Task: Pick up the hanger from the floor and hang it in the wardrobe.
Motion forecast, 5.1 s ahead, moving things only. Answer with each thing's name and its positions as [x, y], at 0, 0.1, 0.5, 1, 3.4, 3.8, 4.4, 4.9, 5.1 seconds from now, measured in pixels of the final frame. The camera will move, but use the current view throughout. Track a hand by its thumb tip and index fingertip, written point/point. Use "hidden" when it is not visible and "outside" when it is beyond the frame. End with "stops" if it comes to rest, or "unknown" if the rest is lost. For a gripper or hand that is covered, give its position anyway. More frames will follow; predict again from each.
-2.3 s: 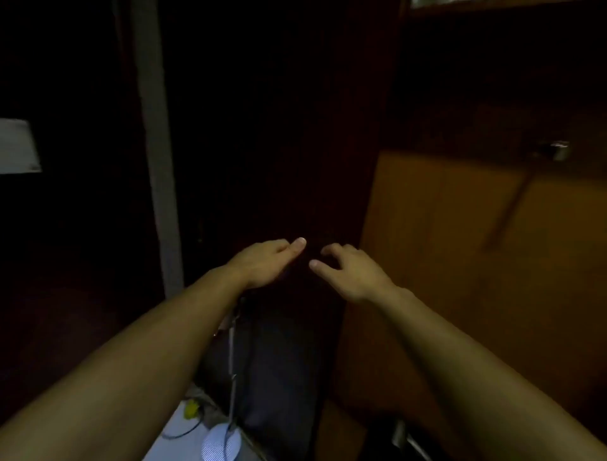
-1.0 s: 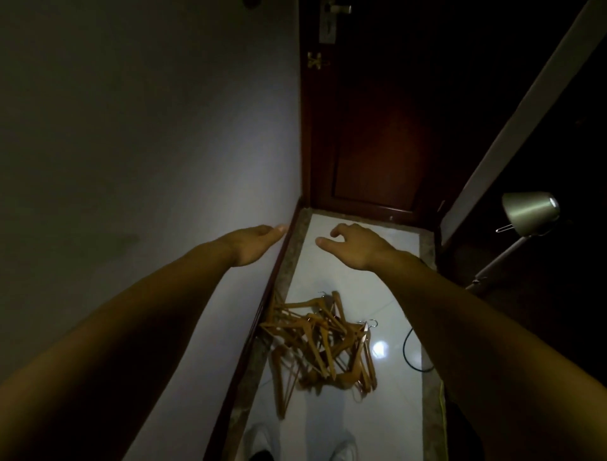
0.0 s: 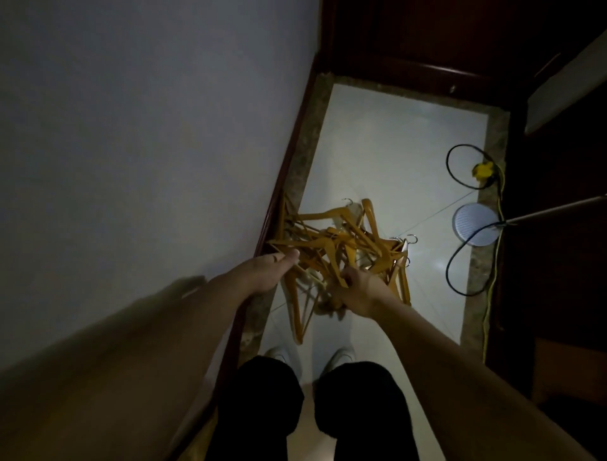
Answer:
light wooden hanger with pale bar: [321, 248] [321, 248] [321, 248] [323, 246] [312, 254] [327, 243] [350, 210] [432, 97] outside
orange-brown wooden hanger: hidden hidden hidden hidden hidden [330, 217] [371, 171] outside outside
left hand: [299, 245]/[286, 254] [307, 244]/[296, 252] [317, 249]/[313, 259] [301, 246]/[297, 245] [311, 254]/[303, 260] [327, 249]/[320, 250] [343, 217]/[332, 221] [429, 89]/[405, 103] outside
right hand: [325, 286]/[333, 288] [328, 289]/[333, 289] [331, 276]/[336, 276] [326, 267]/[331, 270] [315, 257]/[322, 234] [347, 249]/[358, 226] [377, 230]/[376, 223] [514, 163]/[517, 157] outside

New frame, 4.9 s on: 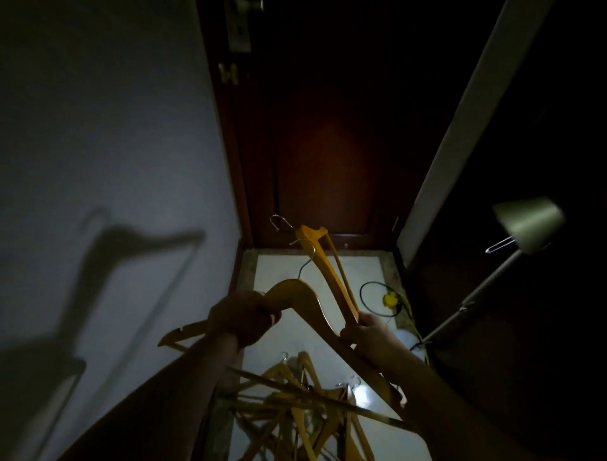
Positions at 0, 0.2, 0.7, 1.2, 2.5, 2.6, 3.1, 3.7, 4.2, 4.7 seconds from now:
light wooden hanger with pale bar: [292, 297] [318, 241] outside hidden hidden hidden hidden hidden hidden hidden
orange-brown wooden hanger: [315, 243] [349, 164] hidden hidden hidden hidden hidden hidden hidden hidden
left hand: [279, 304]/[269, 312] [299, 253]/[289, 260] outside/[476, 16] unknown
right hand: [341, 337]/[341, 333] [381, 302]/[384, 301] outside unknown

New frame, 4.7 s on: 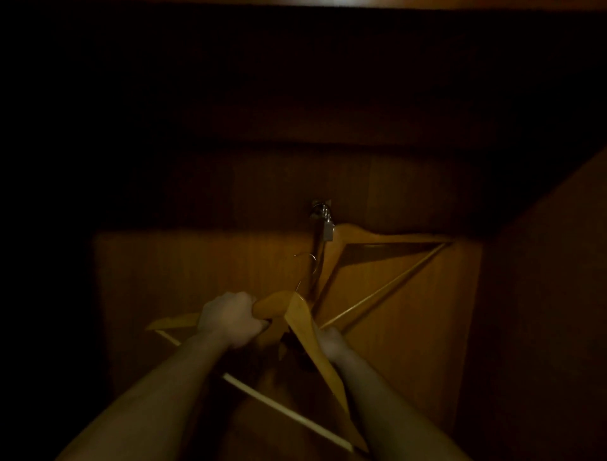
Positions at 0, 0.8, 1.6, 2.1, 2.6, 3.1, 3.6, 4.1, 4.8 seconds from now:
light wooden hanger with pale bar: [288, 307] [320, 302] [331, 247] [320, 250] [325, 247] [321, 249] [325, 253] stops
left hand: [267, 317]/[257, 323] [304, 315]/[291, 312] [313, 261]/[307, 256] [305, 264]/[297, 260] [312, 266]/[295, 253] [305, 264]/[289, 252] [290, 278]/[268, 254] [257, 310]/[235, 275] outside
right hand: [306, 318]/[305, 339] [340, 317]/[346, 342] [348, 258]/[358, 266] [332, 261]/[343, 268] [339, 254]/[352, 248] [337, 260]/[353, 257] [334, 268]/[349, 265] [285, 310]/[306, 293] outside

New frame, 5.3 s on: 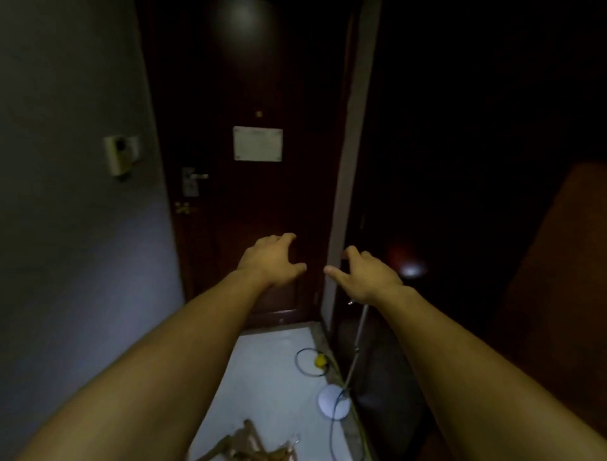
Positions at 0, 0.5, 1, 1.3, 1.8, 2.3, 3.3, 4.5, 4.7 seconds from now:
golden wooden hanger: hidden outside outside outside outside outside outside [239, 415] [249, 385]
dark orange wooden hanger: hidden outside outside outside outside outside outside outside [207, 448]
left hand: [306, 263]/[292, 231] [181, 330]/[166, 299] [195, 376]/[177, 362] [190, 414]/[175, 402] outside outside outside outside/[200, 460] [195, 439]/[209, 428]
right hand: [324, 266]/[346, 254] [187, 336]/[212, 323] [198, 371]/[215, 363] [205, 422]/[219, 415] outside outside outside [257, 441]/[259, 446] [265, 417]/[267, 419]

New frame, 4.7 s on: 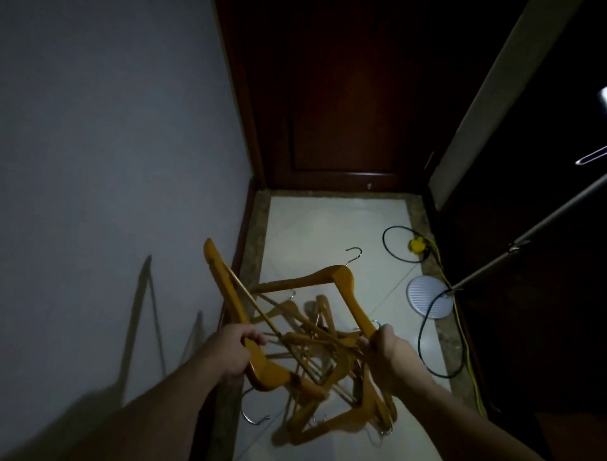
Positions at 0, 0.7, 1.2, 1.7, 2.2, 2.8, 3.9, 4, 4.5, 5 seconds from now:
golden wooden hanger: [339, 278] [427, 175] outside hidden hidden hidden hidden hidden hidden hidden
dark orange wooden hanger: [266, 374] [301, 197] outside hidden hidden hidden hidden hidden hidden hidden
left hand: [246, 355]/[269, 344] [295, 199]/[272, 217] outside unknown
right hand: [367, 342]/[374, 350] [487, 270]/[499, 284] outside unknown

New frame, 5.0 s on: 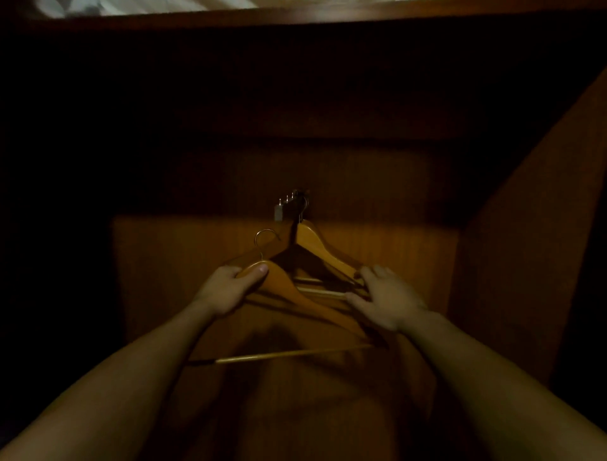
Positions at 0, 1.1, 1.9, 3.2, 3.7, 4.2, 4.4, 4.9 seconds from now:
dark orange wooden hanger: [267, 277] [259, 298] [310, 245] [299, 232] [302, 234] [304, 235] [302, 234] [295, 234]
left hand: [266, 265]/[255, 290] [248, 246]/[259, 291] [293, 255]/[288, 258] [273, 238]/[271, 236] [269, 239]/[271, 237] [271, 237]/[272, 238] [266, 238]/[265, 236] [246, 243]/[244, 248]
right hand: [345, 291]/[355, 275] [258, 347]/[254, 337] [334, 257]/[331, 274] [320, 245]/[330, 247] [336, 239]/[343, 246] [336, 239]/[345, 251] [336, 240]/[343, 248] [316, 257]/[339, 259]

